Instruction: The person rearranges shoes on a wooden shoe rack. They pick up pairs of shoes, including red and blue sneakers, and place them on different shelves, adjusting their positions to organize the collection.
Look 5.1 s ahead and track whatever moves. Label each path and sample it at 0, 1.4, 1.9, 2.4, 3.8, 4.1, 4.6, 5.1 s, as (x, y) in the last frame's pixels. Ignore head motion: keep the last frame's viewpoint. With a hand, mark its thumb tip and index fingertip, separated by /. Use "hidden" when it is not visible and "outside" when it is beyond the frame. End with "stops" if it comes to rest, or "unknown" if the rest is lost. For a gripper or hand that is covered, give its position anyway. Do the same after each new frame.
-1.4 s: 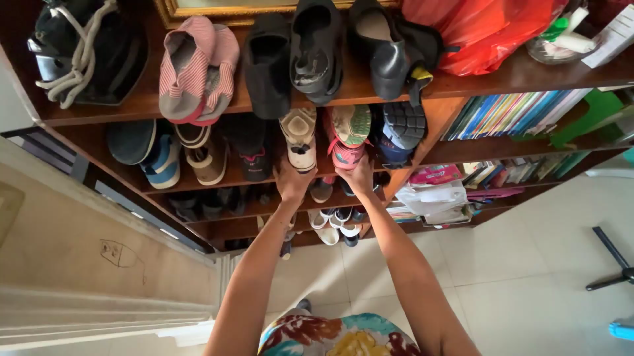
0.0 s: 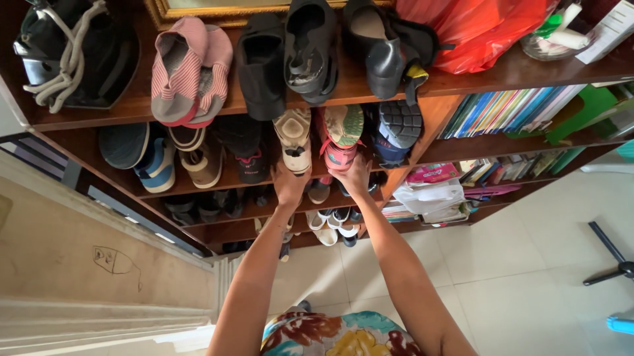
left hand: (310, 166)/(284, 159) (306, 173)/(281, 150) (304, 171)/(282, 152) (303, 175)/(281, 157) (393, 163)/(378, 138) (395, 166)/(381, 140) stops
right hand: (328, 171)/(352, 152) (331, 169)/(354, 148) (333, 170)/(354, 149) (333, 174)/(354, 152) (383, 160)/(408, 143) stops

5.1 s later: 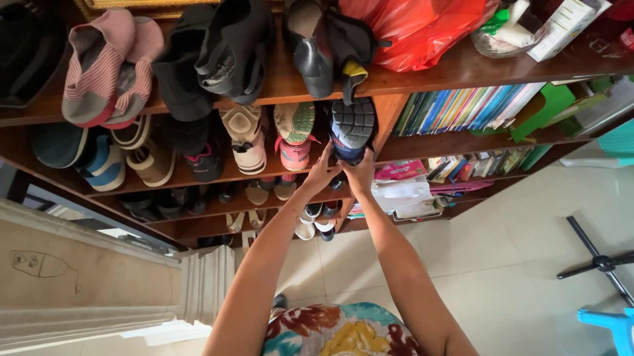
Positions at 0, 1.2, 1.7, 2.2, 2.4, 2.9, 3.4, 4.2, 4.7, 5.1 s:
left hand: (344, 166)/(332, 139) (259, 182)/(227, 174) (260, 174)/(233, 160) (264, 171)/(237, 161) (266, 174)/(236, 159) (255, 176)/(234, 157) (255, 180)/(234, 162) (301, 197)/(292, 186) (349, 141)/(340, 118) (350, 140)/(343, 118)
right hand: (335, 159)/(361, 142) (285, 184)/(310, 154) (282, 172)/(309, 150) (285, 167)/(310, 147) (285, 165)/(310, 145) (296, 174)/(312, 151) (288, 173)/(311, 155) (345, 169)/(364, 157) (350, 148)/(363, 129) (353, 143)/(360, 129)

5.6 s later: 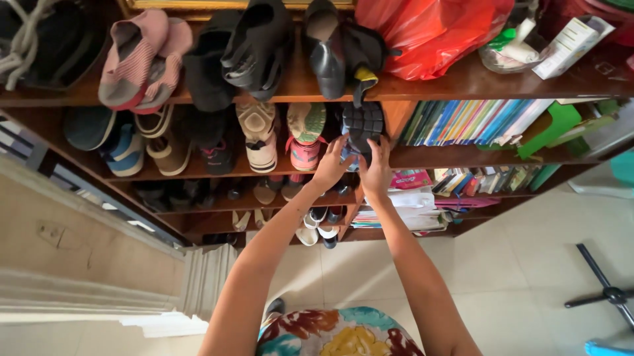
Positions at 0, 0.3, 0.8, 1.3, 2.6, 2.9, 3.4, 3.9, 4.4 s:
pair of black sneakers with pink trim: (212, 142) (212, 142) (212, 142) (212, 142) (212, 142) (212, 142) (212, 142) (212, 142) (223, 135)
left hand: (356, 157)/(349, 132) (333, 181)/(327, 172) (275, 223)/(276, 211) (249, 236)/(249, 222) (188, 256)/(190, 240) (186, 254)/(188, 238) (194, 244)/(195, 229) (231, 195)/(222, 180) (243, 165)/(236, 151)
right hand: (359, 155)/(368, 138) (352, 166)/(361, 147) (344, 196)/(348, 181) (336, 206)/(340, 192) (277, 225)/(278, 210) (271, 225)/(271, 211) (274, 221)/(281, 200) (248, 189)/(270, 160) (244, 167)/(268, 139)

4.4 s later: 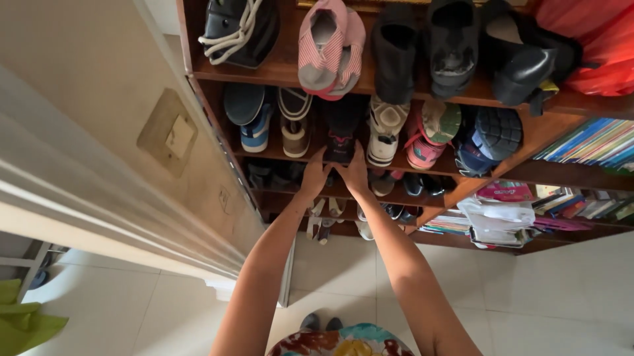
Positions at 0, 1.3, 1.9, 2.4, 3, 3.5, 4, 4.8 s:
left hand: (331, 159)/(325, 143) (331, 161)/(323, 141) (304, 206)/(306, 202) (288, 215)/(294, 219) (293, 227)/(305, 215) (304, 227)/(311, 217) (328, 232)/(326, 216) (371, 193)/(350, 173)
right hand: (331, 160)/(359, 137) (334, 165)/(352, 142) (359, 200)/(358, 187) (390, 216)/(390, 213) (393, 222)/(394, 216) (383, 230)/(390, 219) (379, 231)/(402, 210) (370, 189)/(397, 179)

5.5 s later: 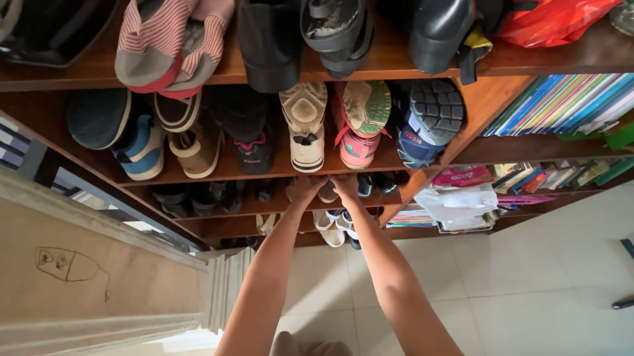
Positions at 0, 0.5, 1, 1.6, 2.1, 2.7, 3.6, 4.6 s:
red leather shoe: (316, 181) (314, 193) (314, 232) (310, 281) (305, 315) (292, 290) (291, 304) (260, 322)
red leather shoe: (340, 178) (343, 191) (357, 221) (398, 254) (403, 249) (369, 251) (365, 253) (359, 250)
left hand: (331, 177)/(318, 179) (330, 201)/(301, 184) (323, 267)/(294, 231) (320, 303)/(286, 253) (325, 322)/(280, 259) (332, 318)/(277, 267) (328, 333)/(275, 279) (303, 343)/(255, 276)
right hand: (325, 174)/(342, 171) (331, 200)/(349, 194) (355, 263)/(379, 247) (400, 304)/(424, 285) (396, 311)/(440, 289) (343, 322)/(397, 286) (329, 322)/(383, 290) (336, 318)/(382, 287)

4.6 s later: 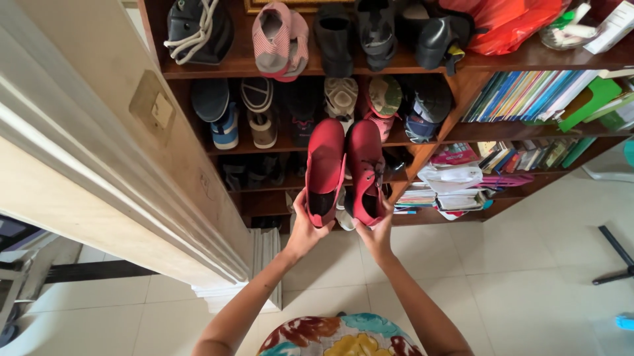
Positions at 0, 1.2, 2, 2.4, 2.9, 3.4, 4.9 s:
red leather shoe: (325, 170) (248, 95) outside outside outside outside (227, 29)
red leather shoe: (367, 170) (386, 86) outside outside outside outside (277, 28)
left hand: (336, 224)/(305, 187) (260, 150)/(217, 114) (270, 17)/outside (279, 10)/outside (279, 16)/(247, 1) (279, 17)/(249, 4) (294, 128)/(284, 107)
right hand: (353, 219)/(382, 195) (406, 130)/(416, 108) (301, 4)/outside (287, 10)/outside (286, 12)/outside (287, 17)/outside (372, 124)/(378, 101)

